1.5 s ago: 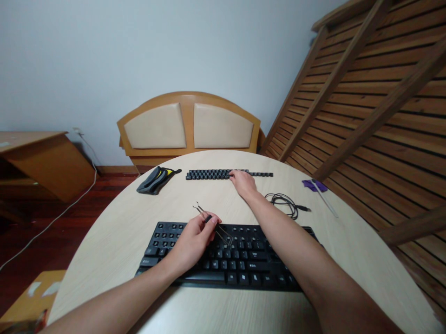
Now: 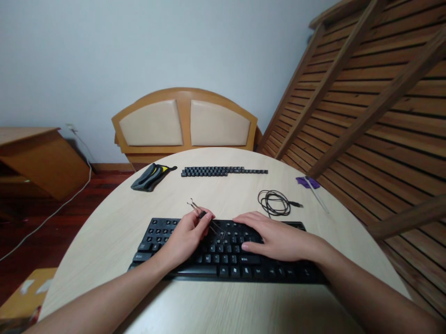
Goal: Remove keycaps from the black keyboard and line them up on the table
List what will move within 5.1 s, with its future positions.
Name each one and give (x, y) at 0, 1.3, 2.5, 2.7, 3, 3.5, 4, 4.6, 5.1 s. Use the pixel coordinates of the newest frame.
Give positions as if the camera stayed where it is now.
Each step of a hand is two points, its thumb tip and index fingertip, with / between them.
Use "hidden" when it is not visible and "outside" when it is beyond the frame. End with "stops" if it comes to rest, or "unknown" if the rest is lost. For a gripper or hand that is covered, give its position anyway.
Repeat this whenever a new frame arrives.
wire keycap puller: (203, 215) (206, 218) (209, 221) (209, 221) (210, 222) (207, 220) (205, 218) stops
black wired keyboard: (226, 250) (217, 251) stops
left hand: (213, 212)/(213, 220) (214, 219)/(214, 227) (220, 225)/(219, 230) (220, 225)/(219, 231) (221, 227)/(220, 232) (215, 218)/(219, 228) (211, 214)/(217, 225) (210, 214)/(216, 224) (208, 207)/(212, 218)
right hand: (244, 246)/(232, 223) (232, 251)/(222, 235) (227, 245)/(222, 236) (226, 245)/(223, 238) (226, 245)/(223, 239) (226, 245)/(222, 240) (225, 245)/(221, 241) (226, 244)/(220, 239) (227, 238)/(221, 234)

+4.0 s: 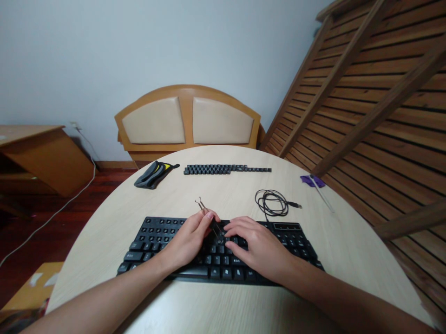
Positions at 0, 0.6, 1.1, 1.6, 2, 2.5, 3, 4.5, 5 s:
black keycap: (220, 241) (222, 240) (224, 235) (239, 197) (236, 161) (234, 171) stops
left hand: (214, 212)/(220, 223) (213, 212)/(219, 223) (211, 205)/(215, 217) (214, 210)/(219, 214) (214, 210)/(219, 215) (214, 211)/(219, 215) (214, 211)/(219, 216) (216, 212)/(220, 216) (215, 216)/(217, 224)
right hand: (228, 243)/(224, 239) (229, 243)/(223, 238) (230, 236)/(224, 232) (242, 199)/(240, 197) (237, 161)/(236, 160) (235, 173)/(234, 171) (234, 174)/(231, 170) (246, 273)/(234, 221) (235, 282)/(226, 219)

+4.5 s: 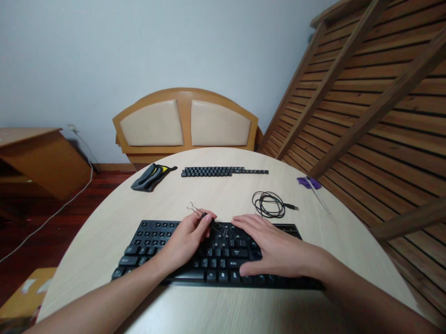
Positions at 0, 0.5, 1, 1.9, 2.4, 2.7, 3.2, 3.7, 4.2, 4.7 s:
black keycap: hidden hidden hidden hidden hidden hidden hidden (216, 245) (219, 241) (231, 220)
left hand: (213, 215)/(217, 219) (212, 218)/(214, 227) (213, 220)/(210, 220) (217, 223)/(214, 226) (216, 222)/(215, 226) (217, 224)/(216, 228) (219, 226)/(219, 230) (214, 219)/(219, 225) (212, 215)/(215, 224) (211, 213)/(214, 217)
right hand: (243, 276)/(231, 223) (232, 285)/(223, 222) (229, 279)/(222, 226) (229, 274)/(223, 227) (238, 276)/(222, 227) (237, 275)/(221, 227) (235, 277)/(222, 227) (227, 246)/(223, 239) (227, 244)/(222, 242) (234, 224)/(230, 222)

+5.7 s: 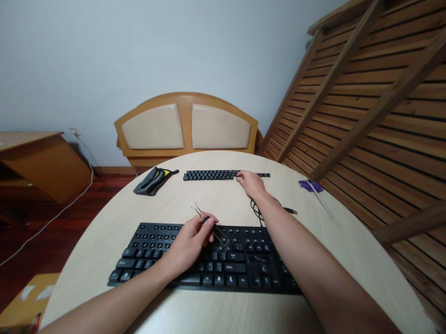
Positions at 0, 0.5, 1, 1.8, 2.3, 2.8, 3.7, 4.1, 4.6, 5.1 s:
wire keycap puller: (208, 221) (207, 220) (207, 221) (210, 224) (214, 229) (218, 234) (215, 229) (210, 223) stops
black keycap: hidden hidden hidden hidden hidden (235, 248) (235, 247) (240, 234) (247, 180) (244, 177)
left hand: (215, 217)/(217, 223) (216, 218)/(217, 224) (215, 218)/(218, 224) (220, 227)/(222, 225) (222, 231)/(222, 230) (225, 239)/(225, 236) (221, 231)/(226, 232) (218, 223)/(220, 226) stops
right hand: (238, 178)/(237, 177) (238, 179)/(235, 175) (238, 179)/(235, 175) (238, 229)/(234, 230) (240, 252)/(235, 246) (239, 249)/(235, 246) (237, 251)/(233, 246) (242, 236)/(237, 233) (248, 185)/(247, 183) (243, 180)/(243, 178)

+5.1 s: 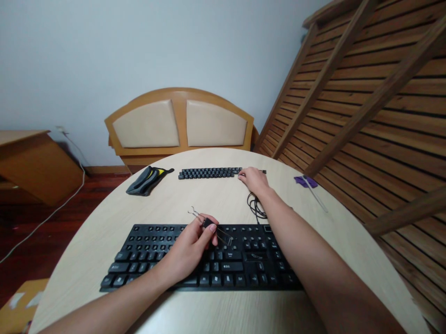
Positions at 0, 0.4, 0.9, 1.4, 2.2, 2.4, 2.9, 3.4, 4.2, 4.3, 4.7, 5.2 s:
black wired keyboard: (208, 256) (208, 256) (208, 256) (208, 256) (208, 256) (209, 257) (193, 264) stops
left hand: (216, 223)/(218, 226) (216, 223)/(219, 226) (216, 224)/(219, 227) (217, 224)/(219, 227) (217, 225)/(220, 227) (217, 225)/(219, 228) (218, 232)/(219, 234) (219, 231)/(219, 237) (217, 229)/(218, 236) (218, 229)/(219, 238) (216, 227)/(217, 242) (217, 230)/(204, 253)
right hand: (239, 177)/(239, 175) (239, 177)/(236, 173) (238, 176)/(235, 172) (238, 176)/(235, 172) (258, 256)/(243, 219) (263, 272)/(241, 227) (241, 287)/(225, 233) (229, 262)/(227, 251) (230, 259)/(228, 255) (230, 258)/(228, 255) (228, 263)/(223, 250) (228, 259)/(223, 253)

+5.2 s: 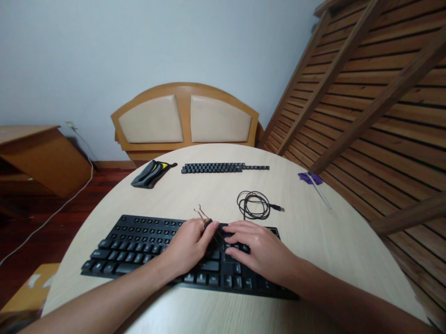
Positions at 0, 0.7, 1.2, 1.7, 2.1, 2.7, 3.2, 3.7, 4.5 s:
black keycap: (218, 246) (227, 240) (251, 183) (248, 167) (245, 169) stops
left hand: (218, 223)/(205, 243) (214, 213)/(205, 237) (216, 214)/(215, 230) (216, 215)/(210, 234) (217, 215)/(214, 233) (217, 216)/(213, 234) (217, 216)/(218, 222) (219, 223)/(218, 231) (219, 228)/(217, 231)
right hand: (228, 251)/(224, 245) (232, 243)/(227, 237) (252, 186)/(251, 184) (249, 171)/(248, 168) (247, 171)/(244, 168) (247, 171)/(243, 168) (248, 183)/(244, 177) (241, 281)/(228, 230) (235, 280)/(227, 241)

